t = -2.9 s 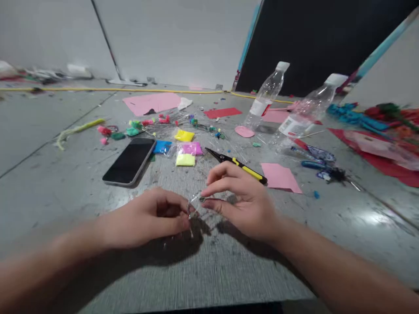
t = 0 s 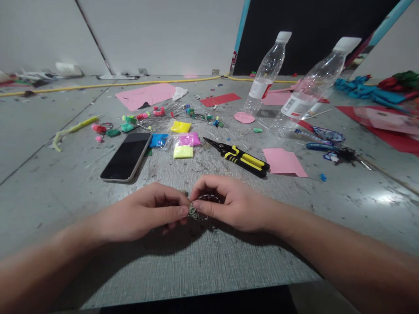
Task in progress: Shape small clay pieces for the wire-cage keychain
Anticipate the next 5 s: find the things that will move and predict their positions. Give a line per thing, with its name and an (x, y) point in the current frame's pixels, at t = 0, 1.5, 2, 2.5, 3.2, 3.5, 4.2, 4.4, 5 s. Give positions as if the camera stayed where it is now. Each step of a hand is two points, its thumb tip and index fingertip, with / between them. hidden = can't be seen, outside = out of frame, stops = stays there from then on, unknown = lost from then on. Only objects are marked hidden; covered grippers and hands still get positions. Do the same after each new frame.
wire-cage keychain: (194, 212) (193, 222) stops
gray-green clay lump: (185, 194) (183, 186) (187, 191) (177, 182) hidden hidden hidden hidden hidden
left hand: (194, 212)/(186, 226) (180, 190)/(187, 191) (190, 195)/(192, 197) (180, 185)/(188, 183) (189, 189)/(178, 196) (188, 189)/(186, 193) (189, 206)/(183, 211) (191, 208)/(182, 214) (191, 209)/(182, 217)
right hand: (191, 207)/(193, 205) (197, 189)/(195, 194) (188, 193)/(195, 202) (202, 168)/(206, 178) (191, 187)/(194, 191) (192, 183)/(193, 192) (184, 195)/(184, 205) (182, 200)/(188, 212) (184, 208)/(167, 207)

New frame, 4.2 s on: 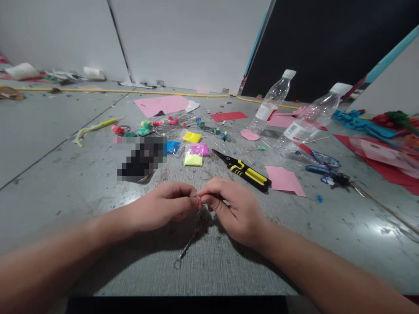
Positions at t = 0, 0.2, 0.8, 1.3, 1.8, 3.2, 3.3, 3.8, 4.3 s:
left hand: (200, 209)/(194, 213) (201, 210)/(193, 216) (203, 211)/(193, 218) (198, 210)/(189, 219) (202, 210)/(195, 222) (204, 198)/(199, 210) (205, 199)/(202, 209) (205, 202)/(200, 210) (200, 192)/(200, 196)
right hand: (199, 197)/(198, 206) (198, 202)/(202, 213) (198, 209)/(185, 206) (198, 209)/(186, 211) (198, 203)/(194, 201) (202, 196)/(198, 200) (206, 195)/(196, 199) (205, 199)/(193, 202) (205, 193)/(204, 200)

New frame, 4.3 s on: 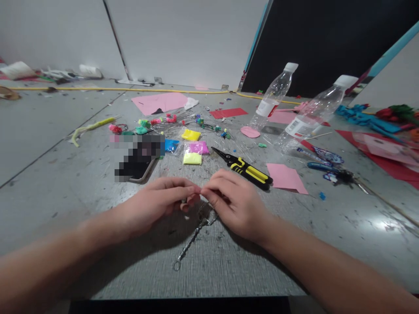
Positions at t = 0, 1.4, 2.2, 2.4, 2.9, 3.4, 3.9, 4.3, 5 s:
gray-green clay lump: (184, 201) (174, 193) (175, 178) (176, 174) (182, 173) (182, 175) (186, 183) (185, 176) hidden
left hand: (199, 191)/(199, 196) (195, 185)/(185, 192) (170, 181)/(171, 171) (183, 179)/(178, 170) (194, 176)/(188, 174) (195, 175)/(191, 175) (196, 187)/(196, 183) (193, 176)/(187, 183) (181, 179)/(188, 181)
right hand: (204, 192)/(203, 200) (200, 182)/(203, 188) (193, 192)/(201, 186) (192, 201)/(201, 189) (194, 190)/(201, 188) (198, 171)/(200, 179) (199, 184)/(192, 191) (201, 164)/(202, 174) (197, 178)/(194, 182)

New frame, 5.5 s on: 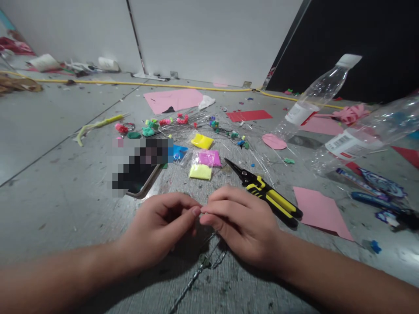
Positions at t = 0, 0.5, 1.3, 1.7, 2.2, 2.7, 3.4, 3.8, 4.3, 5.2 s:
small gray-green clay piece: (202, 211) (205, 203) (199, 207) (199, 214) hidden hidden (224, 185) (212, 206) (210, 201) (208, 201)
left hand: (201, 210)/(202, 220) (208, 203)/(204, 210) (208, 213)/(198, 217) (203, 221)/(188, 227) (199, 206)/(198, 219) (201, 207)/(202, 212) (202, 192)/(201, 203) (208, 192)/(203, 198) (217, 199)/(208, 199) (213, 200)/(210, 206)
right hand: (203, 217)/(198, 219) (209, 205)/(205, 205) (204, 212)/(194, 211) (195, 222)/(198, 218) (213, 194)/(211, 198) (207, 199)/(212, 200) (221, 185)/(223, 209) (213, 207)/(215, 223) (207, 207)/(209, 222) (206, 206)/(214, 223)

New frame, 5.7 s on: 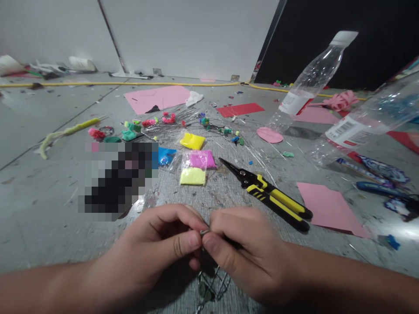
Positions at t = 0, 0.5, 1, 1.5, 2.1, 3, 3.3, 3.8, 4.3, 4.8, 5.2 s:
gray-green clay lump: hidden hidden hidden hidden (182, 212) (182, 212) (187, 211) (196, 209) (200, 213) (200, 205) (200, 211)
small gray-green clay piece: (204, 233) (203, 231) (203, 234) (201, 251) (202, 251) (201, 219) stops
left hand: (205, 239)/(202, 237) (206, 235)/(205, 236) (206, 234)/(211, 231) (206, 255)/(213, 250) (209, 254)/(218, 251) (179, 217)/(188, 192) (183, 212)/(178, 223) (203, 215)/(191, 210) (200, 212)/(198, 223) (200, 207)/(205, 215) (200, 209)/(196, 227)
right hand: (200, 242)/(224, 268) (198, 244)/(220, 270) (197, 250)/(198, 275) (188, 279)/(228, 261) (191, 282)/(232, 258) (212, 193)/(231, 218) (214, 193)/(234, 218) (205, 222)/(195, 216) (218, 211)/(210, 218) (207, 209)/(203, 211) (213, 204)/(209, 210)

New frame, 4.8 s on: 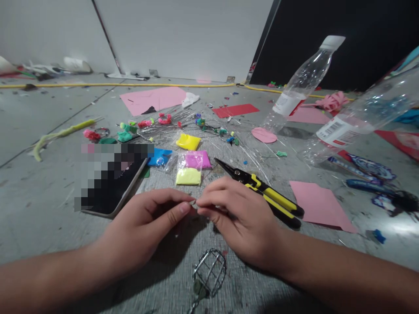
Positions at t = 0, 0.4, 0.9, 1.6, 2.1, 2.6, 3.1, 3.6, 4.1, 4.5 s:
gray-green clay lump: (194, 205) (194, 211) (188, 207) (181, 202) stops
black smartphone: (115, 181) (115, 181) (115, 181) (115, 181) (112, 180) (111, 189) (120, 198) (123, 200) stops
blue clay packet: (159, 157) (159, 157) (159, 157) (159, 157) (159, 157) (159, 157) (167, 168) (171, 163) stops
pale yellow-green clay packet: (189, 176) (189, 176) (189, 176) (189, 176) (189, 176) (189, 176) (195, 185) stops
left hand: (194, 207)/(199, 214) (194, 209)/(190, 227) (183, 202)/(186, 205) (100, 182)/(92, 174) (118, 173)/(103, 167) (147, 168)/(136, 148) (155, 171)/(145, 158) (159, 151)/(150, 160) (197, 224)/(191, 241) (200, 233)/(199, 253)
right hand: (201, 208)/(197, 210) (206, 204)/(203, 209) (192, 213)/(202, 221) (196, 211)/(204, 227) (191, 218)/(203, 233) (190, 224)/(202, 238) (190, 220)/(199, 234) (198, 204)/(193, 214) (196, 202)/(202, 212) (193, 226)/(198, 227)

